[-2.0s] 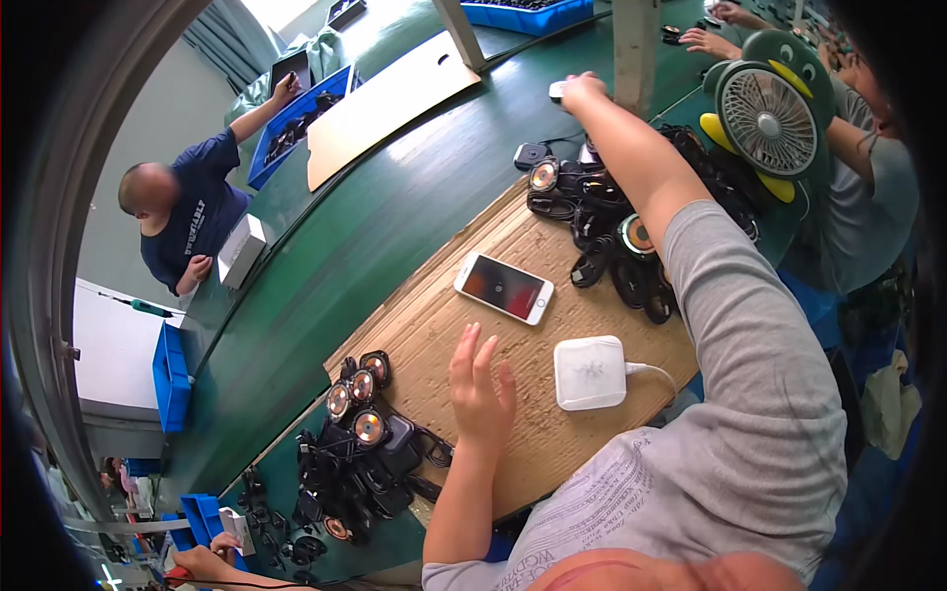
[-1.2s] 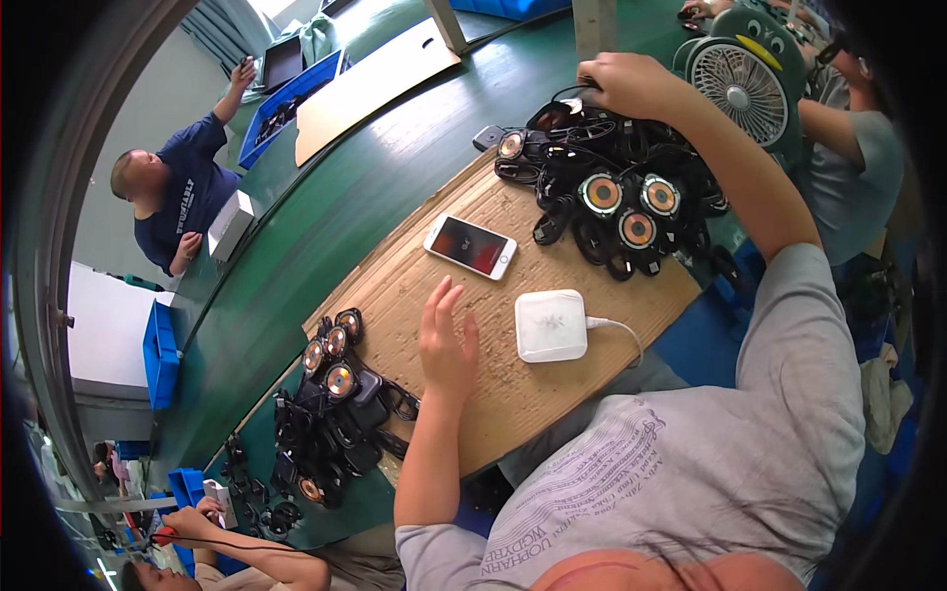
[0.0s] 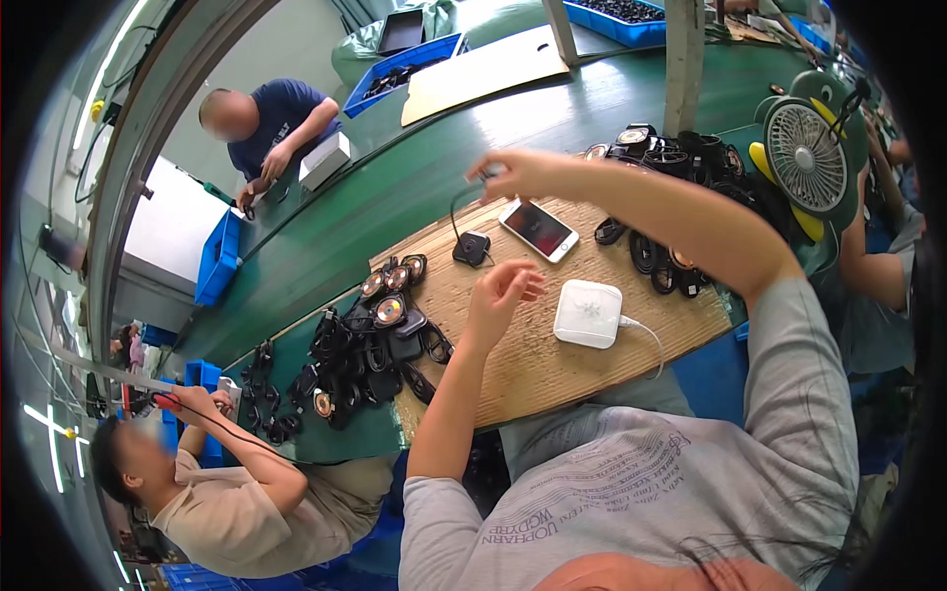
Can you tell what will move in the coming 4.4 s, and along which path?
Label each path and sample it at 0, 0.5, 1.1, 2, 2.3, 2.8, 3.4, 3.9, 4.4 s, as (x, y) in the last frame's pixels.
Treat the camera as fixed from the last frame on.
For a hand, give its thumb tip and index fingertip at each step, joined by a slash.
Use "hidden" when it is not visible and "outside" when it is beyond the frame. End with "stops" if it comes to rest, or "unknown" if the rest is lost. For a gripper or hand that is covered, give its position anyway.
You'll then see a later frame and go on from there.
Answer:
white smartphone: (539, 229) (539, 229) (539, 229) (539, 229) (539, 229) (539, 229) (531, 228) (516, 217) (501, 236)
black wireless charger with cable: (471, 248) (467, 247) (464, 243) (461, 251) (460, 250) (461, 251) (470, 246) (488, 240) hidden
left hand: (524, 280)/(527, 258) (503, 266)/(511, 254) (495, 259)/(500, 244) (512, 289)/(512, 297) (526, 311)/(522, 315) (527, 327)/(523, 315) (475, 232)/(446, 242) (497, 238)/(484, 224) (486, 246)/(499, 230)
right hand: (483, 198)/(469, 176) (521, 289)/(494, 248) (527, 256)/(523, 244) (582, 336)/(558, 290) (584, 332)/(560, 285) (583, 336)/(553, 298) (532, 246)/(523, 218) (525, 246)/(523, 210) (513, 261)/(497, 223)

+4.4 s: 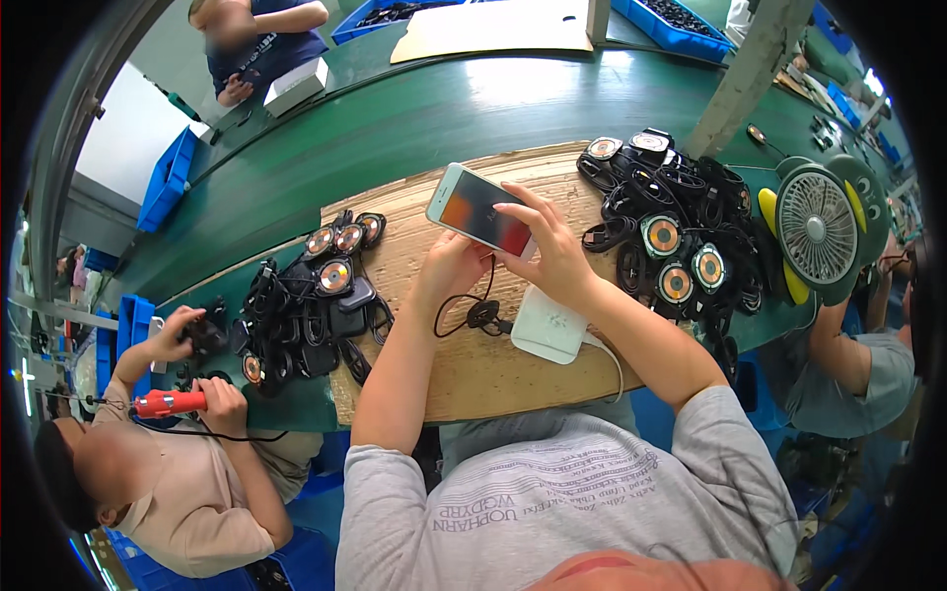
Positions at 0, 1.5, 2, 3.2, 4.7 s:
left hand: (470, 227)/(489, 210) (469, 232)/(486, 213) (465, 227)/(486, 212) (466, 220)/(491, 208) (430, 205)/(466, 194)

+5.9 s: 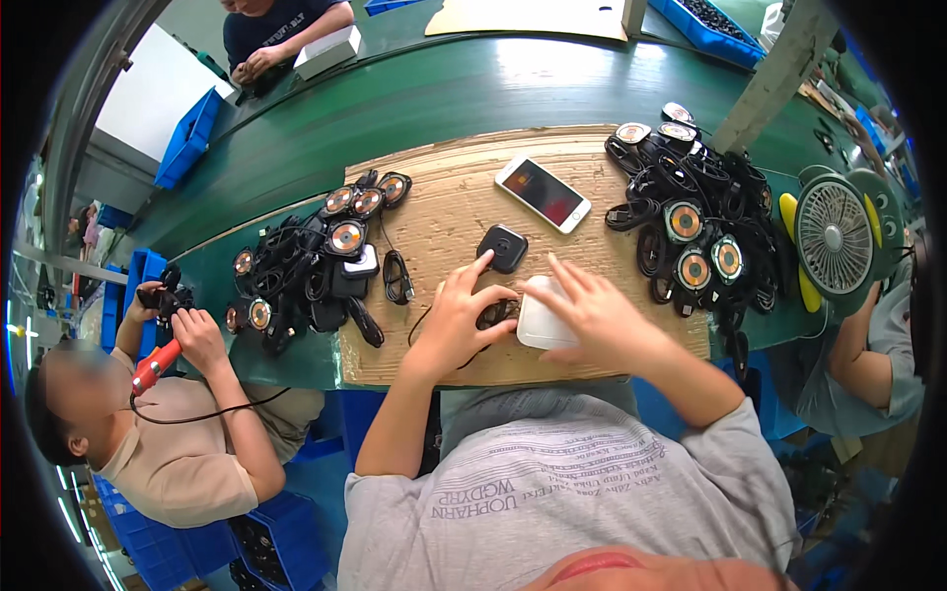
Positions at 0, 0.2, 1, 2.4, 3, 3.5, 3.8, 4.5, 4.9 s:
white square power adapter: (550, 313) (552, 308) (579, 314) (584, 312) (563, 288) stops
black wireless charger with cable: (502, 248) (506, 249) (492, 268) hidden hidden hidden hidden hidden hidden
black wireless charger with cable: (678, 112) (678, 112) (678, 112) (678, 112) (601, 98) (607, 94) (459, 163) (449, 175) (452, 169)
left hand: (515, 320)/(508, 304) (513, 326)/(507, 313) (469, 313)/(468, 309) (303, 256)/(286, 225) (513, 238)/(528, 207) (504, 239)/(513, 206) (507, 230)/(508, 208) (499, 227)/(494, 203) (492, 223)/(485, 196)
right hand: (554, 335)/(531, 281) (551, 343)/(534, 291) (574, 356)/(559, 310) (577, 344)/(567, 298) (648, 114)/(643, 98) (590, 63)/(595, 65) (508, 165)/(509, 161) (537, 238)/(526, 216) (537, 226)/(532, 205)

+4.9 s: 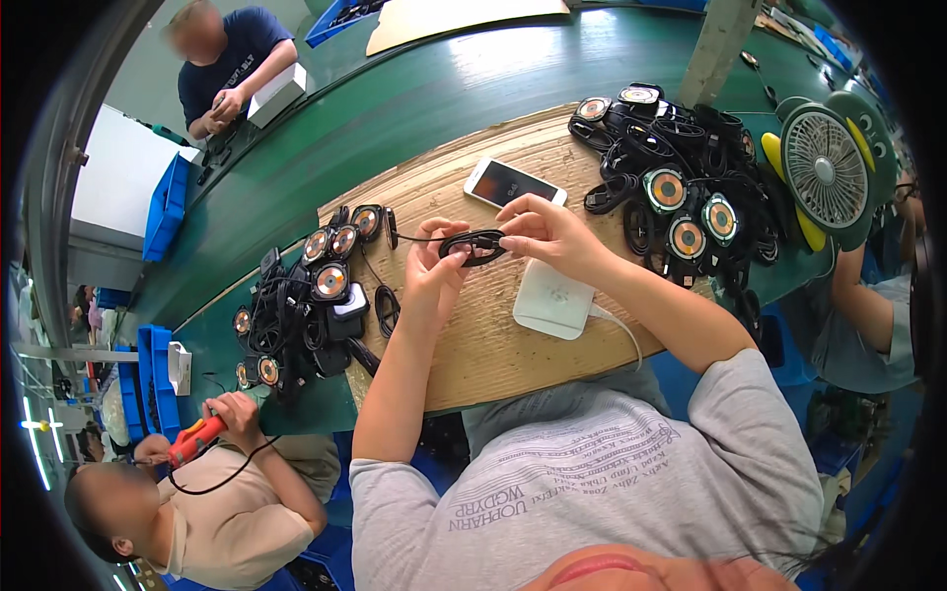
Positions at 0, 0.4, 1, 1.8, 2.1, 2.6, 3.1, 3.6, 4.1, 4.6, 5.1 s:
white smartphone: (515, 189) (515, 189) (515, 189) (515, 189) (515, 189) (515, 189) (507, 196) (406, 235) (423, 237) stops
white square power adapter: (553, 298) (553, 298) (553, 298) (560, 285) (549, 288) (578, 298) (582, 306) stops
black wireless charger with cable: (392, 228) (386, 230) (385, 254) (377, 278) (379, 285) (384, 257) (369, 256) hidden hidden hidden hidden
left hand: (462, 253)/(449, 226) (472, 256)/(464, 232) (481, 262)/(479, 241) (496, 287)/(496, 274) (497, 295)/(494, 274) (405, 245)/(425, 233) (348, 247)/(391, 226) (385, 248)/(398, 231) (410, 250)/(412, 233) stops
right hand: (509, 245)/(500, 224) (502, 252)/(500, 233) (509, 254)/(500, 221) (552, 323)/(533, 282) (543, 327)/(516, 288) (563, 340)/(551, 271) (505, 236)/(493, 196) (415, 264)/(380, 227) (449, 280)/(412, 212) stops

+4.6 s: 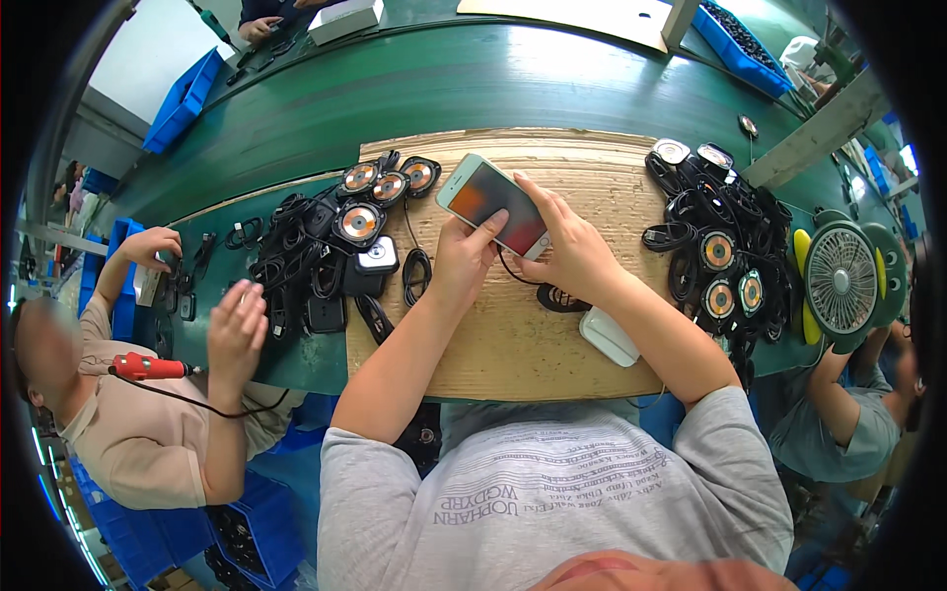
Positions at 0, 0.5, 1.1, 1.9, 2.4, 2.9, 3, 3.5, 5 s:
white smartphone: (494, 207) (494, 207) (495, 207) (494, 212) (500, 210) (582, 174) (602, 190) (600, 201) (600, 201)
white square power adapter: (613, 331) (613, 331) (613, 331) (613, 331) (613, 331) (613, 331) (613, 331) (646, 310) (666, 325)
black wireless charger with cable: hidden hidden hidden hidden hidden (488, 200) (504, 203) (436, 193) (400, 226)
black wireless charger with cable: (747, 127) (747, 127) (747, 127) (747, 127) (747, 127) (747, 127) (747, 127) (747, 127) (491, 221)
left hand: (498, 215)/(503, 198) (501, 218)/(505, 198) (501, 220)/(505, 198) (510, 223)/(510, 201) (518, 219)/(517, 200) (524, 196)/(513, 165) (552, 224)/(554, 190) (422, 174)/(420, 138) (575, 235)/(571, 221)
right hand: (523, 260)/(518, 178) (525, 260)/(520, 177) (524, 259)/(522, 176) (531, 264)/(522, 178) (536, 262)/(531, 176) (615, 233)/(619, 157) (628, 237)/(643, 168) (654, 316)/(667, 256) (602, 253)/(597, 224)

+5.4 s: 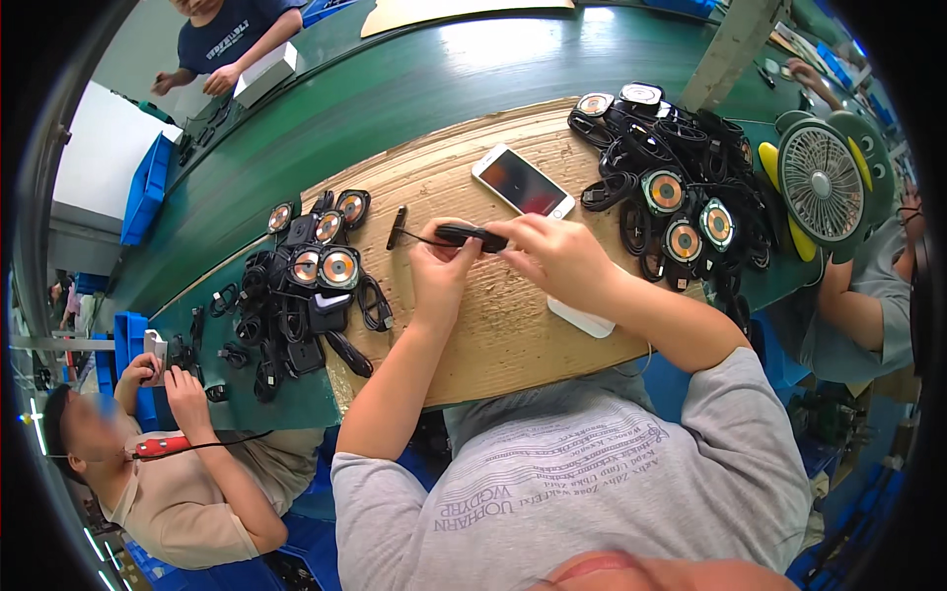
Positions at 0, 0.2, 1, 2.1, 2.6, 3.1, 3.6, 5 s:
white smartphone: (522, 185) (522, 185) (522, 185) (517, 187) (447, 214) stops
white square power adapter: (584, 306) (584, 306) (568, 278) (557, 303) stops
black wireless charger with cable: (397, 228) (391, 241) (427, 224) (429, 202) hidden hidden hidden hidden
left hand: (480, 242)/(470, 231) (478, 235)/(462, 230) (506, 276)/(489, 256) (398, 215)/(427, 205) (456, 249)/(460, 230) (437, 228)/(444, 220) (439, 229)/(444, 221) unknown
right hand: (516, 257)/(497, 224) (530, 276)/(500, 231) (583, 316)/(553, 275) (529, 225)/(513, 181) (464, 254)/(436, 207) (468, 258)/(448, 190) (477, 259)/(448, 192) (479, 254)/(450, 190)

